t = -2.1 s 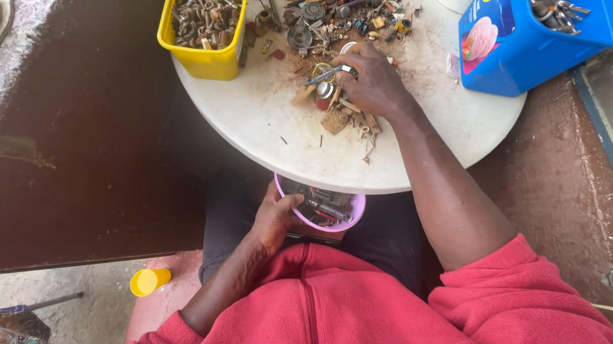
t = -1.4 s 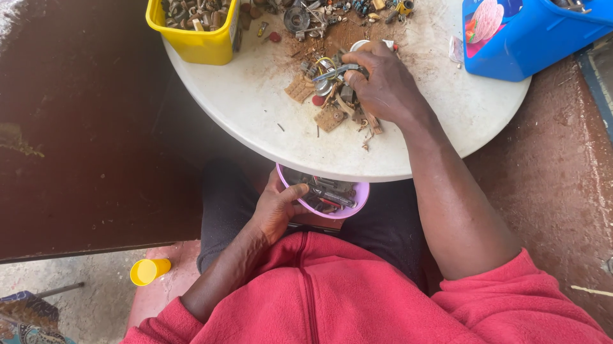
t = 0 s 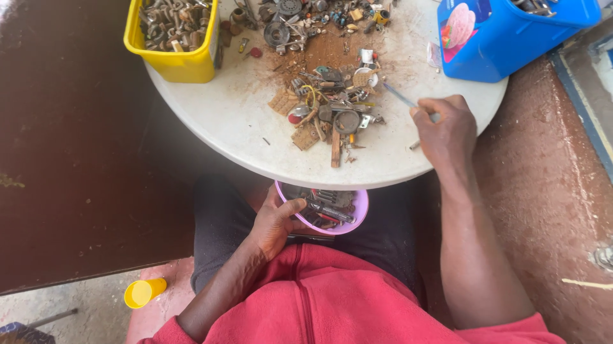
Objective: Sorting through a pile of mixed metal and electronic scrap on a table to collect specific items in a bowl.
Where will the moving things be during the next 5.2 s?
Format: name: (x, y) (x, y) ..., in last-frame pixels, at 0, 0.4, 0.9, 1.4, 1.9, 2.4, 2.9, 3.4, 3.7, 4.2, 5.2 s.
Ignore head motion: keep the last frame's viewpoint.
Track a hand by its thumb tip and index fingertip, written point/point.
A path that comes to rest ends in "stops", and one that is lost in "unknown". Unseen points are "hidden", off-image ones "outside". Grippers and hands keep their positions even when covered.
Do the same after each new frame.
purple plastic bowl: (322, 205) (320, 207) (321, 208) (322, 209) (324, 211) (324, 211) (324, 218) (317, 224) (314, 226) (319, 223) (321, 222)
bunch of metal scrap pieces: (348, 121) (347, 121) (368, 107) (386, 92) (384, 91) (365, 130) (328, 183) (311, 218) (305, 202) (305, 202) hidden
left hand: (306, 200)/(295, 180) (304, 202)/(293, 181) (305, 202)/(294, 182) (306, 204)/(295, 183) (309, 206)/(298, 181) (310, 207)/(297, 178) (311, 217)/(301, 184) (301, 219)/(301, 189) (300, 221)/(300, 190) stops
right hand: (412, 111)/(420, 101) (324, 135)/(345, 82) (360, 92)/(355, 83) (377, 71)/(375, 66) (374, 75)/(370, 69) (361, 119)/(354, 114) (336, 184)/(331, 176) (318, 220)/(314, 212) (323, 219)/(312, 207) (361, 154)/(371, 138) (379, 112)/(363, 100)

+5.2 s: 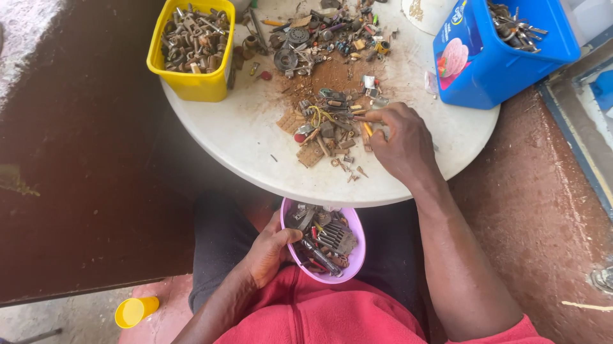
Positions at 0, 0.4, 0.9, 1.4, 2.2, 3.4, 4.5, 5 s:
thin blue-grey metal blade: (404, 128) (404, 128) (404, 128) (404, 128) (404, 128) (404, 128) (419, 129) (372, 113)
right hand: (380, 132)/(366, 121) (355, 133)/(353, 126) (374, 130)/(373, 138) (387, 135)/(382, 142) (398, 133)/(385, 119) (424, 95)/(427, 87) (426, 158)/(423, 148) (382, 140)/(375, 129)

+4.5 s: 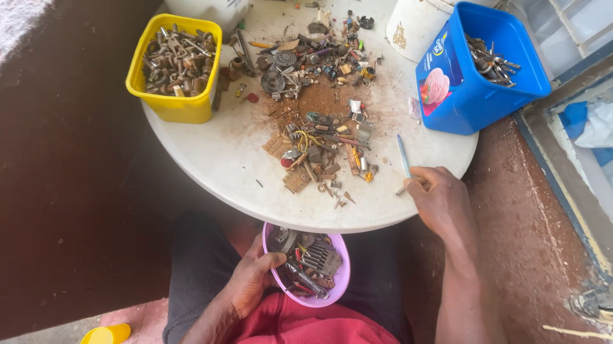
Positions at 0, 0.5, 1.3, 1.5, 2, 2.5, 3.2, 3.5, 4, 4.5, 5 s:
thin blue-grey metal blade: (404, 159) (358, 141) (341, 154) (344, 144) (338, 136) stops
flat wooden stick: (351, 160) (351, 160) (351, 160) (351, 160) (338, 169) (327, 176) (298, 246) (305, 260) stops
right hand: (411, 182)/(407, 172) (368, 163)/(360, 152) (357, 179)/(350, 164) (360, 165)/(353, 155) (326, 179)/(313, 169) (340, 189)/(336, 180) (310, 256)/(307, 257) (345, 193)/(340, 190) (332, 171)/(324, 171) (332, 169)/(340, 176) (341, 170)/(331, 164)

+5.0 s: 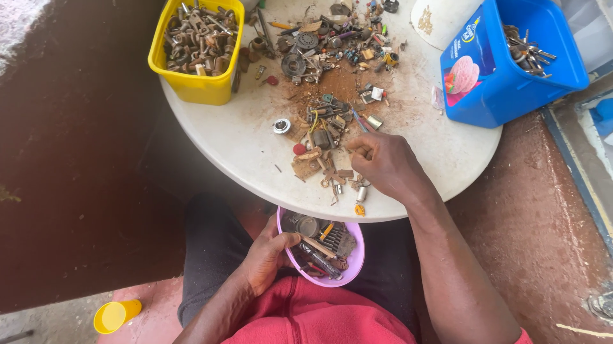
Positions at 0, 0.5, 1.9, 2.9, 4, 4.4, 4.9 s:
right hand: (360, 159)/(349, 153) (347, 149)/(352, 158) (357, 160)/(349, 151) (366, 163)/(362, 161) (352, 159)/(347, 155) (356, 167)/(357, 173) (374, 149)/(372, 153)

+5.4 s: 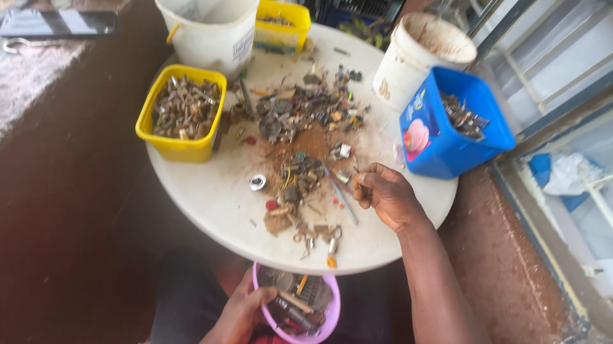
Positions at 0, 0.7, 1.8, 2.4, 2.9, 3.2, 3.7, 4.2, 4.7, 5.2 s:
purple plastic bowl: (297, 302) (294, 292) (296, 295) (295, 296) (295, 296) (295, 297) (296, 297) (291, 300) (296, 296) (292, 290)
thin blue-grey metal blade: (341, 198) (341, 198) (375, 184) (392, 180) (413, 185) (418, 185) (344, 263) (292, 296) (279, 286) (279, 286)
small grey metal plate: (343, 176) (343, 176) (343, 176) (343, 176) (343, 176) (343, 176) (343, 176) (343, 176) (346, 176) (362, 155)
left hand: (275, 293)/(277, 265) (272, 283)/(269, 254) (273, 286)/(275, 258) (271, 287)/(275, 257) (274, 287)/(277, 260) (273, 287)/(276, 259) (276, 288)/(277, 260) (277, 290)/(280, 263) (272, 286)/(276, 259) (269, 282)/(270, 253)
right hand: (360, 179)/(362, 180) (438, 31)/(441, 29) (387, 197)/(383, 190) (410, 196)/(407, 192) (417, 179)/(404, 189) (420, 174)/(409, 187) (344, 266)/(344, 261) (283, 319)/(285, 282) (347, 181)/(355, 174) (366, 149)/(369, 153)

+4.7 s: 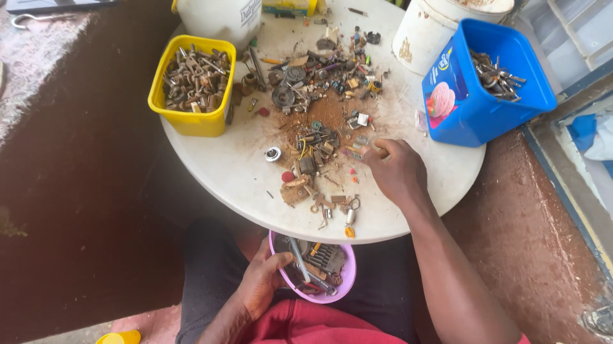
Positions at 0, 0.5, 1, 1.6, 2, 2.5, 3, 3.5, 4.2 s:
small grey metal plate: (362, 145) (379, 123) (341, 126) (295, 109) (260, 148) (298, 185) (321, 123) (290, 115) (307, 172)
round silver metal knob: (272, 154) (272, 154) (272, 154) (272, 154) (265, 156) (305, 190) (319, 218) stops
pile of mixed scrap and cardboard bits: (307, 165) (307, 165) (307, 165) (307, 165) (307, 165) (319, 203) (327, 190) (327, 190) (329, 203)
left hand: (289, 256)/(292, 231) (286, 252)/(286, 225) (283, 251)/(284, 222) (282, 250)/(283, 221) (280, 251)/(282, 223) (283, 253)/(284, 225) stops
right hand: (363, 151)/(371, 144) (383, 117)/(387, 121) (344, 118)/(333, 122) (298, 106)/(292, 113) (258, 144)/(255, 156) (303, 175)/(293, 193) (328, 123)/(315, 125) (297, 110)/(288, 115) (312, 165)/(303, 169)

